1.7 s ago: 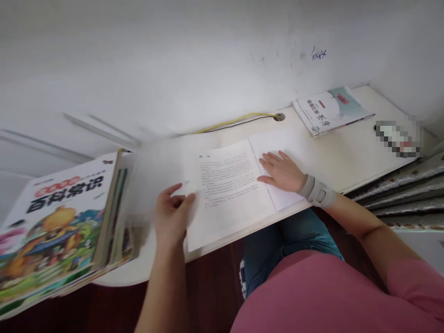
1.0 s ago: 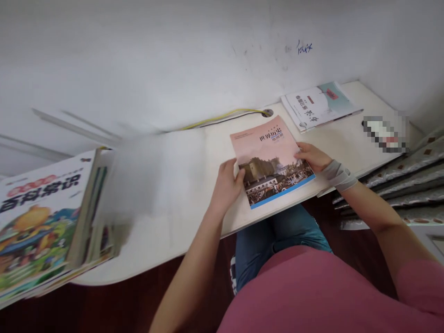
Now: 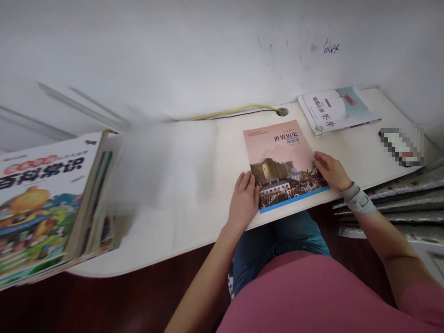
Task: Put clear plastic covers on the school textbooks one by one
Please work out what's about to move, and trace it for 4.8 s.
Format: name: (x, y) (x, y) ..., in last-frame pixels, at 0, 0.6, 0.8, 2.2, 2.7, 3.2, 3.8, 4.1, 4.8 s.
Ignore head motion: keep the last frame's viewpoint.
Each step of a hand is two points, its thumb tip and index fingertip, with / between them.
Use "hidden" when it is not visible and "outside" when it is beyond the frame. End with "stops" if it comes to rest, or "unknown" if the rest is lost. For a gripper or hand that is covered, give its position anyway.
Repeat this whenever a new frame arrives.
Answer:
pink world history textbook: (285, 165) (291, 159) (286, 158) (278, 164) (278, 164) (276, 166) (272, 167) stops
clear plastic book cover: (255, 172) (263, 168) (263, 168) (266, 167) (264, 169) (261, 172) stops
left hand: (258, 187)/(255, 176) (287, 181)/(285, 175) (310, 170)/(305, 181) (240, 196)/(232, 181) (232, 205)/(228, 188) (219, 203)/(221, 191) (228, 205)/(229, 191) (229, 208)/(232, 195) (234, 214)/(233, 194)
right hand: (316, 163)/(311, 154) (324, 153)/(317, 144) (327, 153)/(313, 142) (254, 201)/(243, 189) (246, 211)/(239, 190) (240, 214)/(235, 192) (232, 229)/(229, 207) (254, 182)/(250, 168) (260, 186)/(252, 162)

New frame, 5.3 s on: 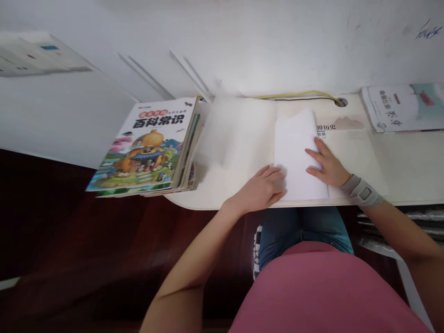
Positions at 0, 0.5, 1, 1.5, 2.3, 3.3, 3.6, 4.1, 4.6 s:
left hand: (284, 195)/(280, 197) (283, 179)/(288, 168) (292, 174)/(286, 154) (273, 134)/(274, 126) (272, 135)/(273, 126) (271, 135)/(271, 126) (272, 134)/(269, 125) (281, 146)/(280, 137) (278, 193)/(278, 190)
right hand: (307, 170)/(304, 150) (306, 172)/(303, 151) (307, 172)/(304, 150) (304, 173)/(303, 157) (306, 172)/(302, 159) (306, 170)/(302, 158) stops

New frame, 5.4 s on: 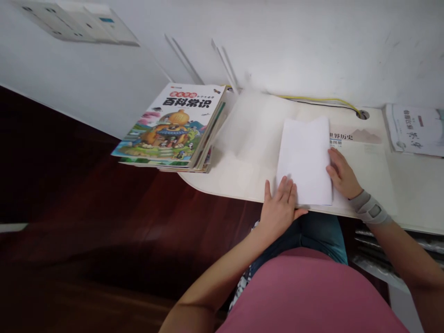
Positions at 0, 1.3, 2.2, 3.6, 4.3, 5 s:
left hand: (306, 209)/(296, 186) (305, 187)/(303, 172) (284, 177)/(284, 160) (262, 180)/(265, 170) (247, 180)/(254, 166) (256, 182)/(259, 172)
right hand: (327, 168)/(327, 149) (320, 173)/(319, 152) (317, 183)/(315, 159) (296, 204)/(294, 204) (316, 187)/(315, 179) (304, 191)/(300, 183)

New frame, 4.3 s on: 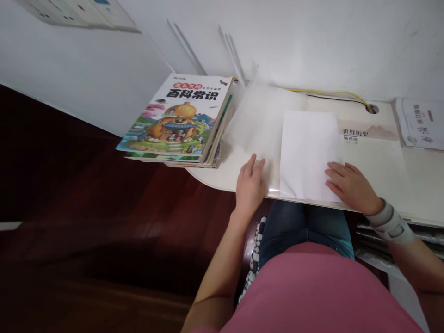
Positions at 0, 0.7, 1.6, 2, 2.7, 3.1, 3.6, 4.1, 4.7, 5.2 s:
left hand: (258, 175)/(265, 161) (267, 176)/(269, 166) (271, 176)/(280, 176) (276, 179)/(278, 183) (278, 185)/(289, 182) (282, 189)/(293, 191) (265, 182)/(275, 182) (265, 171)/(272, 164) (277, 127)/(277, 133) (268, 130)/(271, 133)
right hand: (328, 181)/(326, 173) (317, 185)/(312, 177) (315, 187)/(310, 178) (315, 187)/(310, 179) (310, 191)/(307, 182) (311, 190)/(307, 182) (336, 176)/(334, 157) (326, 163)/(326, 151) (319, 136)/(323, 125) (313, 146)/(313, 133)

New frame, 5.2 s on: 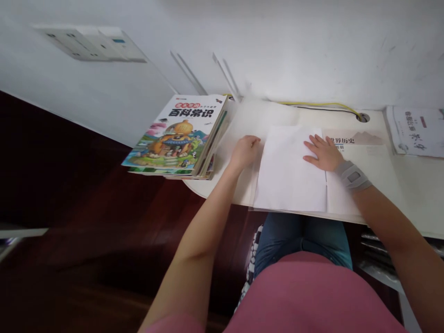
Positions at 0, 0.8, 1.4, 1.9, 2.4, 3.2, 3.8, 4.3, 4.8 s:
pink world history textbook: (325, 170) (326, 171) (326, 170) (325, 172) (331, 177) (355, 168) (348, 172) (328, 177) (326, 177)
clear plastic book cover: (322, 170) (323, 171) (324, 170) (323, 172) (329, 177) (355, 168) (349, 170) (329, 175) (327, 174)
left hand: (259, 142)/(263, 145) (268, 135)/(265, 139) (269, 133)/(264, 136) (260, 144)/(253, 129) (278, 140)/(273, 111) (348, 174)/(343, 155) (321, 129)/(313, 136) (297, 137)/(295, 138) (296, 137)/(294, 138)
right hand: (303, 157)/(304, 143) (305, 156)/(305, 143) (306, 154)/(307, 141) (308, 148)/(313, 137) (317, 219)/(322, 194) (358, 194)/(358, 178) (396, 157)/(394, 163) (368, 146)/(369, 148) (365, 140)/(367, 138)

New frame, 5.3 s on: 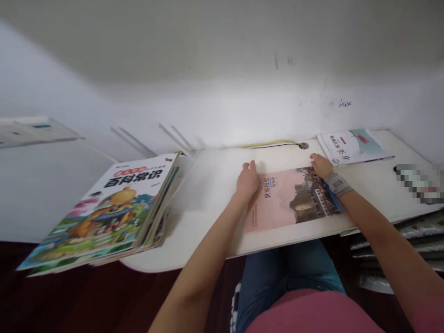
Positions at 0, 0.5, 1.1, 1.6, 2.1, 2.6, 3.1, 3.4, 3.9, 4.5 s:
left hand: (256, 175)/(255, 165) (292, 183)/(282, 173) (277, 182)/(273, 173) (289, 183)/(285, 171) (259, 184)/(249, 177) (256, 173)/(245, 164) (254, 173)/(250, 163) (251, 173)/(247, 166) (252, 172)/(249, 171) (282, 167)/(284, 173)
right hand: (313, 162)/(310, 158) (309, 161)/(307, 157) (297, 172)/(299, 165) (284, 183)/(283, 171) (302, 177)/(301, 167) (302, 176)/(301, 167) (301, 169)/(300, 163) (306, 166)/(306, 162) (296, 166)/(297, 170) (299, 165)/(301, 169)

